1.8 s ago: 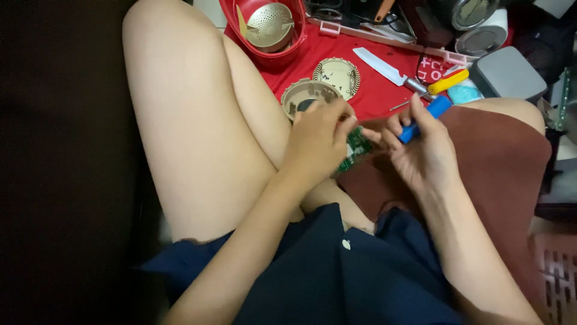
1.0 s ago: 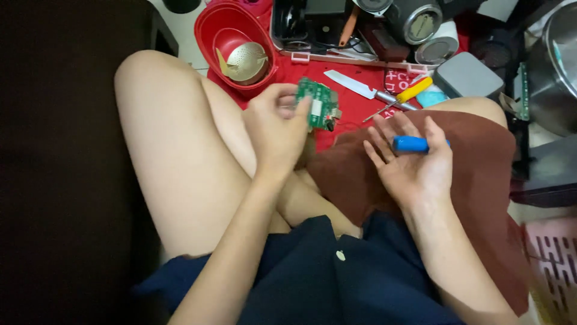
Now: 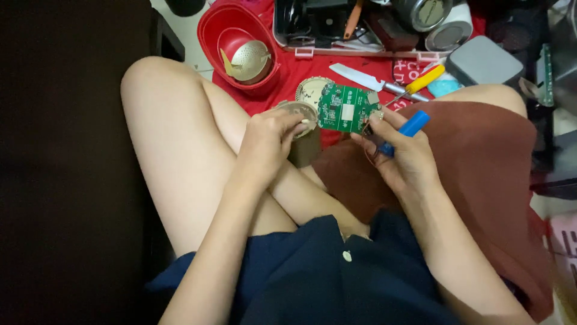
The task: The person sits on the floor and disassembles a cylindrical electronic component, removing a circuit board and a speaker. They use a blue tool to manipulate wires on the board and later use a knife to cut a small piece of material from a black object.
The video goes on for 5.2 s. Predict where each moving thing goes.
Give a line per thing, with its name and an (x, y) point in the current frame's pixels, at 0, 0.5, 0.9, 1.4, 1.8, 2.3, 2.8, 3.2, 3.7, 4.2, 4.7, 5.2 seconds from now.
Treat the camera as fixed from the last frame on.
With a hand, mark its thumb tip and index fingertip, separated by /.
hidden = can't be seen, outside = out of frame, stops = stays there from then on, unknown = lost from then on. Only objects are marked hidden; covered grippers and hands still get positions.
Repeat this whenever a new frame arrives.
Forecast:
green circuit board: (348, 109) (348, 116) (338, 122) (338, 126) (337, 129) (336, 131) (340, 134) (338, 137) (339, 139) (338, 139) (332, 133) (329, 134)
blue cylindrical battery with wires: (405, 133) (403, 134) (391, 136) (385, 139) (383, 140) (381, 140) (382, 143) (382, 144) (385, 142) (382, 141) (362, 158) (356, 161)
left hand: (304, 126)/(308, 124) (305, 132)/(306, 131) (309, 134)/(306, 127) (310, 133)/(307, 127) (313, 141)/(307, 127) (316, 145)/(303, 126) (312, 135)/(308, 126) (312, 138)/(308, 130) (308, 140)/(306, 132) (309, 141)/(306, 133) (307, 131)/(302, 121) (309, 131)/(301, 121)
right hand: (372, 118)/(374, 104) (374, 119)/(372, 109) (363, 124)/(363, 115) (363, 126)/(361, 117) (362, 130)/(361, 121) (357, 128)/(359, 119) (349, 131)/(353, 126) (347, 133)/(352, 130) (346, 141)/(352, 133) (349, 136)/(353, 132) (339, 134)/(337, 129) (335, 134)/(332, 132)

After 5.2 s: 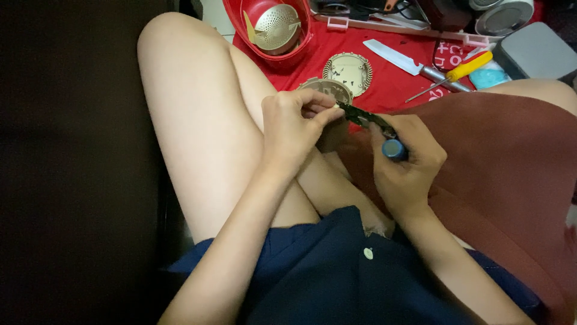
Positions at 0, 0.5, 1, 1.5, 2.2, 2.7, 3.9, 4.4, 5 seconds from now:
green circuit board: (365, 118) (361, 119) (364, 120) (367, 120) (374, 112) (376, 109) (359, 102) (354, 109) (351, 111)
blue cylindrical battery with wires: (394, 150) (393, 152) (395, 155) (399, 153) (405, 150) (399, 157) (392, 139) (385, 143) (379, 149)
left hand: (341, 113)/(334, 102) (339, 116)/(333, 100) (341, 118)/(333, 104) (340, 120)/(336, 107) (344, 111)/(336, 101) (340, 105)/(341, 94) (325, 96)/(327, 84) (324, 96)/(324, 84) (326, 99)/(322, 87)
right hand: (374, 118)/(372, 116) (372, 119)/(368, 118) (375, 119)/(369, 120) (375, 120)/(373, 118) (383, 117)/(378, 113) (390, 119)/(378, 115) (367, 110)/(370, 106) (362, 120)/(364, 111) (359, 124)/(361, 114)

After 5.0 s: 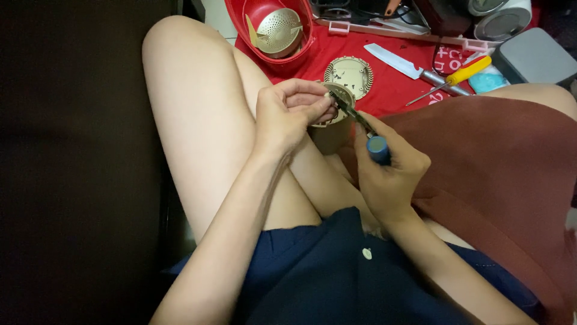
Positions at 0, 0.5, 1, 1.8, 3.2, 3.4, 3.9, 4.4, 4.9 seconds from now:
green circuit board: (352, 113) (351, 113) (347, 119) (350, 116) (368, 107) (373, 106) (363, 111) (349, 125) (348, 126)
blue cylindrical battery with wires: (379, 150) (376, 151) (365, 158) (373, 155) (396, 146) (401, 146) (387, 152) (366, 163) (365, 165)
left hand: (326, 101)/(323, 89) (326, 100)/(322, 90) (325, 102)/(317, 91) (329, 103)/(321, 93) (292, 130)/(295, 131) (281, 130)/(286, 121) (324, 109)/(321, 105) stops
right hand: (360, 125)/(361, 115) (357, 126)/(359, 113) (348, 131)/(352, 117) (355, 129)/(358, 115) (375, 121)/(379, 111) (379, 119)/(384, 109) (371, 122)/(371, 111) (356, 134)/(356, 118) (356, 136)/(356, 121)

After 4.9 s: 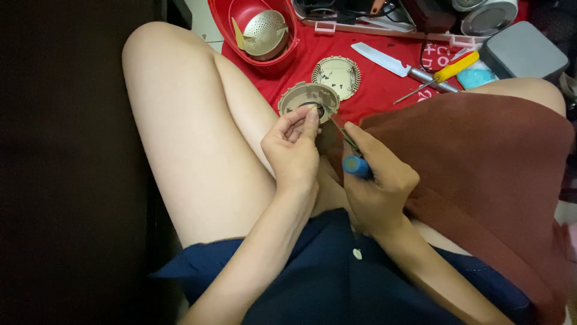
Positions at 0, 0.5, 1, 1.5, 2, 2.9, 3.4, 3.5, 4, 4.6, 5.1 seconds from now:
green circuit board: (338, 129) (337, 131) (333, 137) (341, 128) (359, 129) (361, 125) (366, 124) (366, 124) (357, 128) (362, 119) (363, 115)
blue cylindrical battery with wires: (356, 167) (352, 169) (345, 175) (365, 163) (401, 146) (407, 133) (412, 133) (412, 133) (404, 134) (412, 129) (427, 117)
left hand: (314, 110)/(311, 108) (318, 111)/(311, 107) (318, 112)/(311, 108) (325, 114)/(315, 107) (336, 120)/(332, 106) (353, 134)/(325, 99) (340, 137)/(323, 100) (339, 137)/(323, 101) (332, 110)/(333, 109) (298, 88)/(309, 93) (326, 98)/(335, 99)
right hand: (346, 138)/(345, 124) (342, 139)/(341, 124) (340, 147)/(334, 131) (345, 142)/(349, 129) (368, 131)/(369, 126) (374, 123)/(380, 119) (393, 111)/(392, 118) (394, 111)/(392, 120) (383, 116)/(378, 117) (397, 106)/(395, 113) (401, 98)/(395, 98)

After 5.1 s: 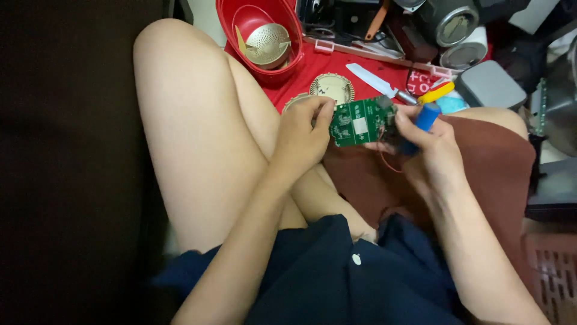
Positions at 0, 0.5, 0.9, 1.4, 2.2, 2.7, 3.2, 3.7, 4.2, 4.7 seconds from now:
green circuit board: (362, 122) (368, 119) (361, 126) (358, 128) (352, 130) (355, 126) (356, 124) (353, 128) (367, 120) (363, 132)
blue cylindrical battery with wires: (419, 127) (422, 134) (413, 137) (408, 138) (405, 135) (411, 135) (412, 135) (409, 136) (423, 133) (481, 130)
left hand: (329, 102)/(336, 105) (349, 134)/(339, 114) (346, 134)/(337, 124) (340, 133)/(334, 125) (332, 125)/(325, 117) (328, 125)/(319, 110) (329, 126)/(322, 116) (314, 116)/(323, 117) (279, 102)/(281, 89) (284, 100)/(280, 91)
right hand: (397, 108)/(391, 109) (406, 121)/(403, 109) (398, 129)/(396, 119) (396, 131)/(393, 122) (389, 126)/(382, 119) (399, 125)/(393, 121) (398, 122)/(393, 119) (394, 124)/(389, 123) (406, 114)/(402, 107) (484, 101)/(461, 109)

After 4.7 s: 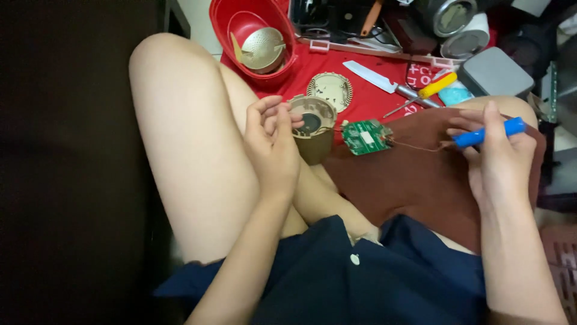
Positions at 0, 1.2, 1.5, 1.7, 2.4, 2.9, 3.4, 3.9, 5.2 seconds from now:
green circuit board: (367, 137) (376, 137) (380, 144) (379, 146) (389, 158) (395, 141) (353, 118) (295, 109) (235, 31)
blue cylindrical battery with wires: (490, 133) (486, 138) (492, 138) (496, 141) (421, 147) (443, 139) (398, 122) (320, 103) (258, 56)
left hand: (284, 110)/(279, 100) (348, 124)/(344, 122) (348, 106)/(347, 101) (346, 110)/(344, 103) (346, 124)/(341, 117) (329, 127)/(330, 112) (314, 125)/(315, 114) (283, 136)/(259, 98) (334, 149)/(305, 102)
right hand: (492, 103)/(468, 112) (490, 109)/(474, 116) (504, 108)/(477, 112) (510, 112)/(483, 114) (389, 161)/(412, 142) (412, 129)/(420, 128) (371, 108)/(378, 105) (308, 107)/(318, 102) (308, 57)/(314, 50)

